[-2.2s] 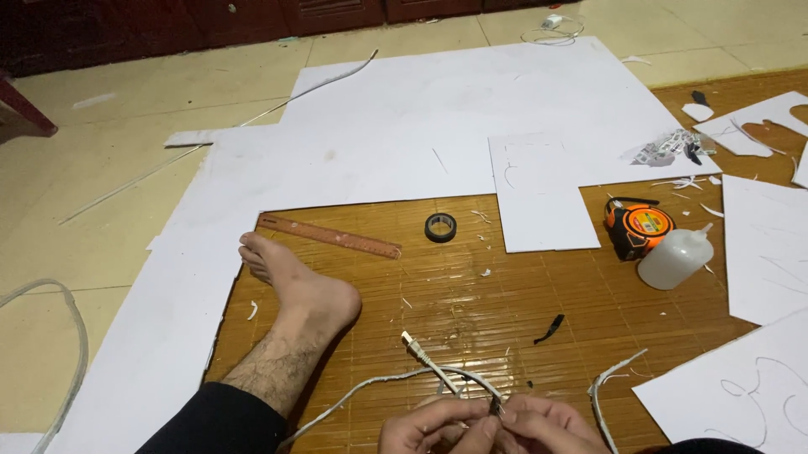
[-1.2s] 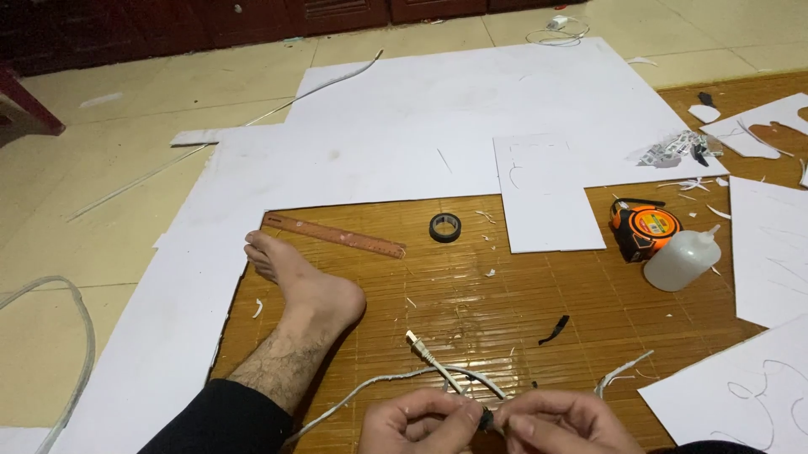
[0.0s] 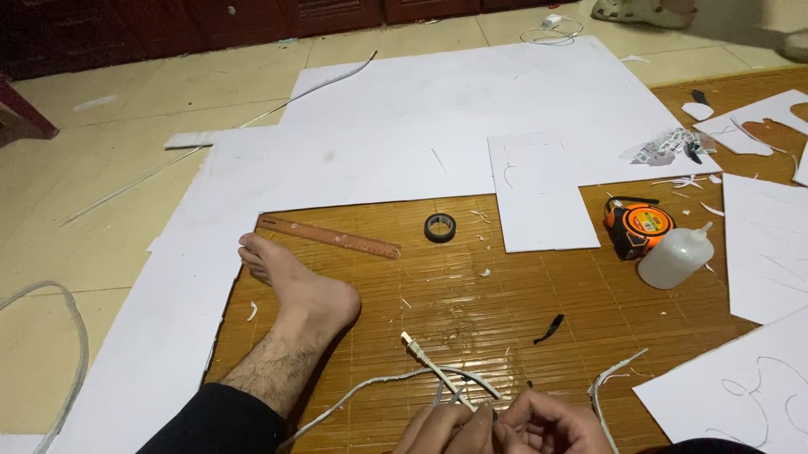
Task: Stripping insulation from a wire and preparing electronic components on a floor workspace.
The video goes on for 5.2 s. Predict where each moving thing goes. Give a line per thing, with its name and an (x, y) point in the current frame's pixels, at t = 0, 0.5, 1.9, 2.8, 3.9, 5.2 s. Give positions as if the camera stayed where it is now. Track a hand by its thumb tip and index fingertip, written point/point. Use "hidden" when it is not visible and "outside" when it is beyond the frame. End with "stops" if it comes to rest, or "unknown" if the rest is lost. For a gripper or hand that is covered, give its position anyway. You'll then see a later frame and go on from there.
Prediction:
left hand: (493, 429)/(489, 417) (483, 429)/(476, 439) (321, 282)/(257, 249) (312, 262)/(260, 259) (315, 267)/(261, 257) (287, 249)/(261, 257)
right hand: (502, 437)/(508, 439) (493, 449)/(500, 449) (502, 439)/(494, 428) (508, 432)/(505, 434) (502, 432)/(497, 420) (504, 427)/(500, 411)

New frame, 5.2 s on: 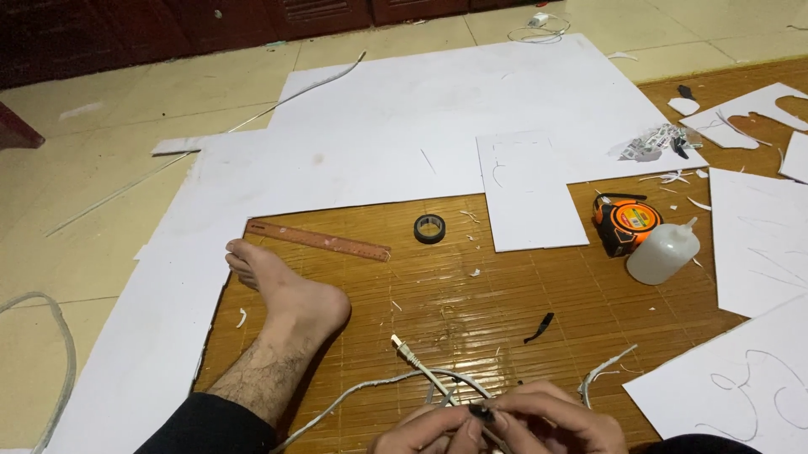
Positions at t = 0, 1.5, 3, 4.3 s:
small black-taped wire piece: (481, 411) (517, 378) (508, 385) (504, 386)
orange-handled scissors: (433, 401) (431, 409) (501, 428) (499, 429)
left hand: (275, 255)/(250, 264) (264, 252)/(253, 265) (314, 294)/(248, 256) (303, 268)/(252, 264)
right hand: (496, 428)/(491, 412) (536, 380)/(525, 389) (525, 392)/(517, 388) (527, 399)/(521, 387)

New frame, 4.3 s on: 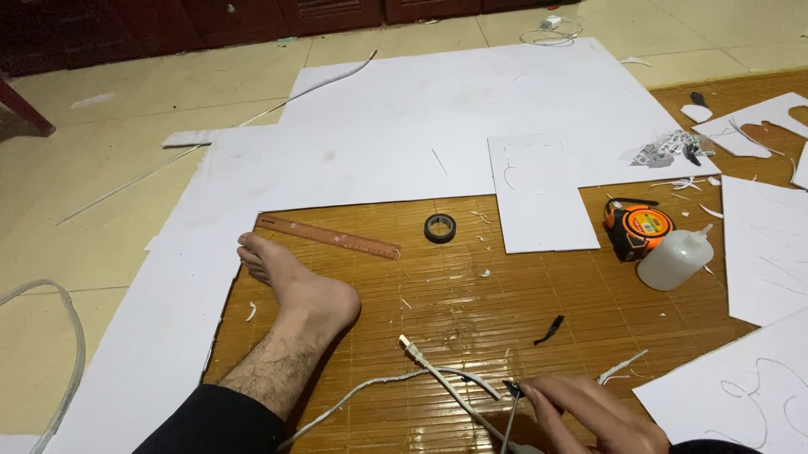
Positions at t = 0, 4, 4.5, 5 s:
small black-taped wire piece: (513, 388) hidden (548, 420) (551, 403)
orange-handled scissors: (508, 431) hidden (527, 452) (530, 445)
left hand: (313, 264)/(262, 258) (301, 262)/(257, 261) (305, 256)/(261, 262) (270, 250)/(259, 264)

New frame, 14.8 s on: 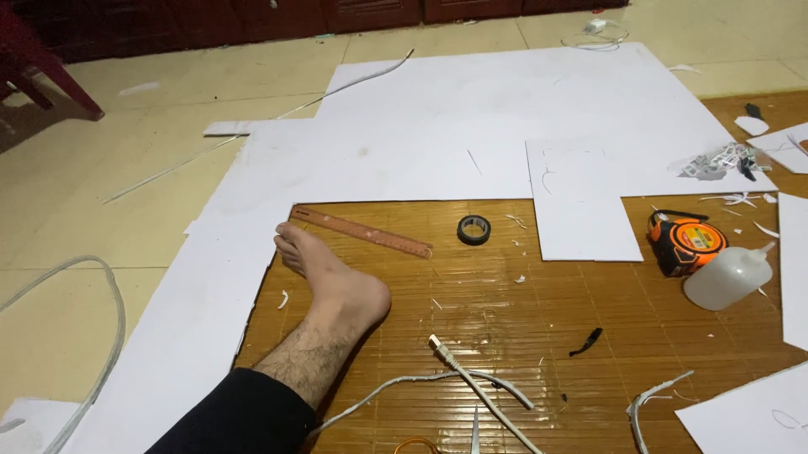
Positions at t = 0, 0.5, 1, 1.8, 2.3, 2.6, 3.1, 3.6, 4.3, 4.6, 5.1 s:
small black-taped wire piece: hidden (521, 445) (508, 435) (502, 432) (500, 433) (504, 433) (510, 430) (507, 429) (521, 434) (517, 438) (518, 447)
left hand: (352, 264)/(294, 243) (325, 241)/(289, 249) (325, 237)/(291, 252) (500, 451)/(496, 447) (491, 450)/(489, 446) (497, 448)/(492, 444) (504, 450)/(512, 439) outside/(504, 435) outside/(514, 446) outside/(508, 449) outside

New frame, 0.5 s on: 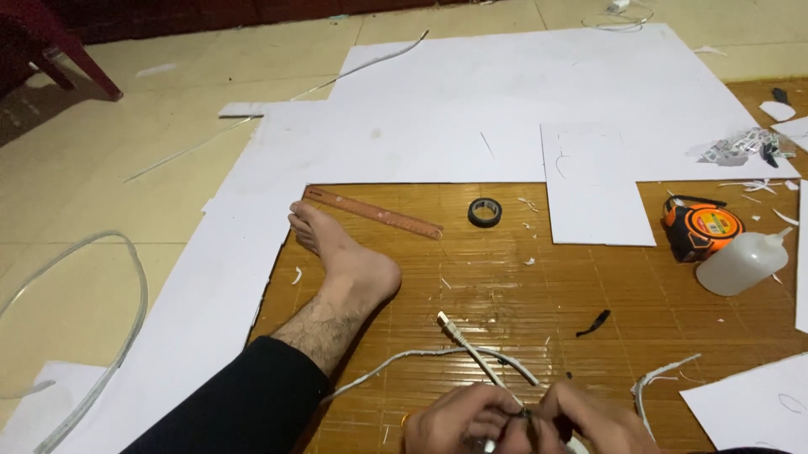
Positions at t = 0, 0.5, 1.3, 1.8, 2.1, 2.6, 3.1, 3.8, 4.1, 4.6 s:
small black-taped wire piece: (525, 414) (514, 405) (508, 401) (505, 403) (510, 403) (515, 398) (512, 398) (526, 403) (522, 408) (522, 415)
left hand: (340, 217)/(305, 226) (339, 214)/(306, 229) (505, 417)/(502, 414) (496, 417)/(495, 414) (502, 416)/(498, 411) (509, 417)/(517, 408) (511, 424)/(509, 403) (525, 432)/(519, 412) (515, 430)/(513, 416) (516, 433)/(509, 438)
right hand: (542, 427)/(553, 438) (527, 430)/(539, 432) (525, 422)/(531, 419) (523, 430)/(531, 429) (524, 431)/(536, 431) (534, 426)/(532, 416) (539, 418)/(534, 396) (546, 418)/(529, 409) (539, 434)/(525, 422) (536, 436)/(530, 419)

